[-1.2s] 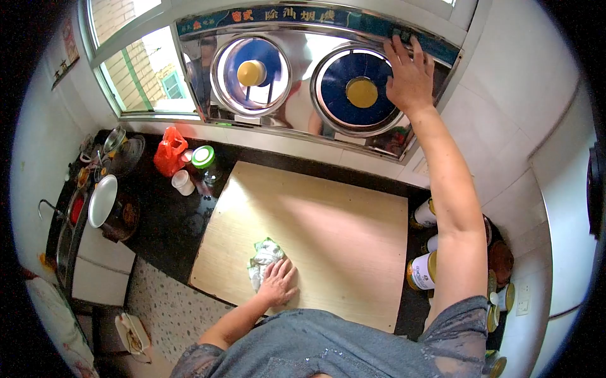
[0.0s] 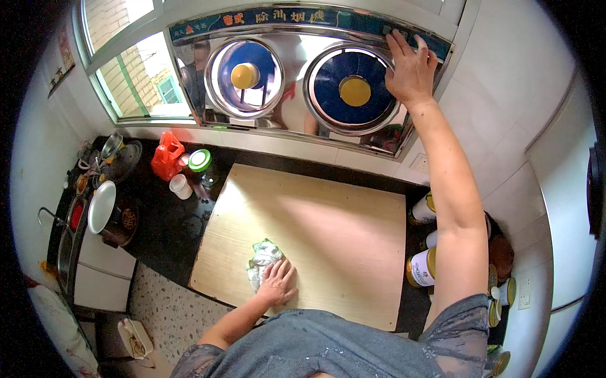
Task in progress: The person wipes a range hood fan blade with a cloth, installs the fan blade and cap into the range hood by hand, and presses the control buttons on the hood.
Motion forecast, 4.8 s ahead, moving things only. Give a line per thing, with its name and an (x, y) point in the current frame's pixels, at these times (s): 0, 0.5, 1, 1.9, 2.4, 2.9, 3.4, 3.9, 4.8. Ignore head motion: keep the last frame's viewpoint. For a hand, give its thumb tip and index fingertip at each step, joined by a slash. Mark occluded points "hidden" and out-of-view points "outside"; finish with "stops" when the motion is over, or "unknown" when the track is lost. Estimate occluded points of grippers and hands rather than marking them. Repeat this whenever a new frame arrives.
right hand: (393, 67)/(390, 36) (398, 76)/(393, 42) (399, 78)/(393, 46) (393, 75)/(386, 44) (395, 71)/(388, 41) (392, 70)/(386, 44) (393, 67)/(385, 40) (392, 67)/(384, 39) (402, 76)/(396, 47)

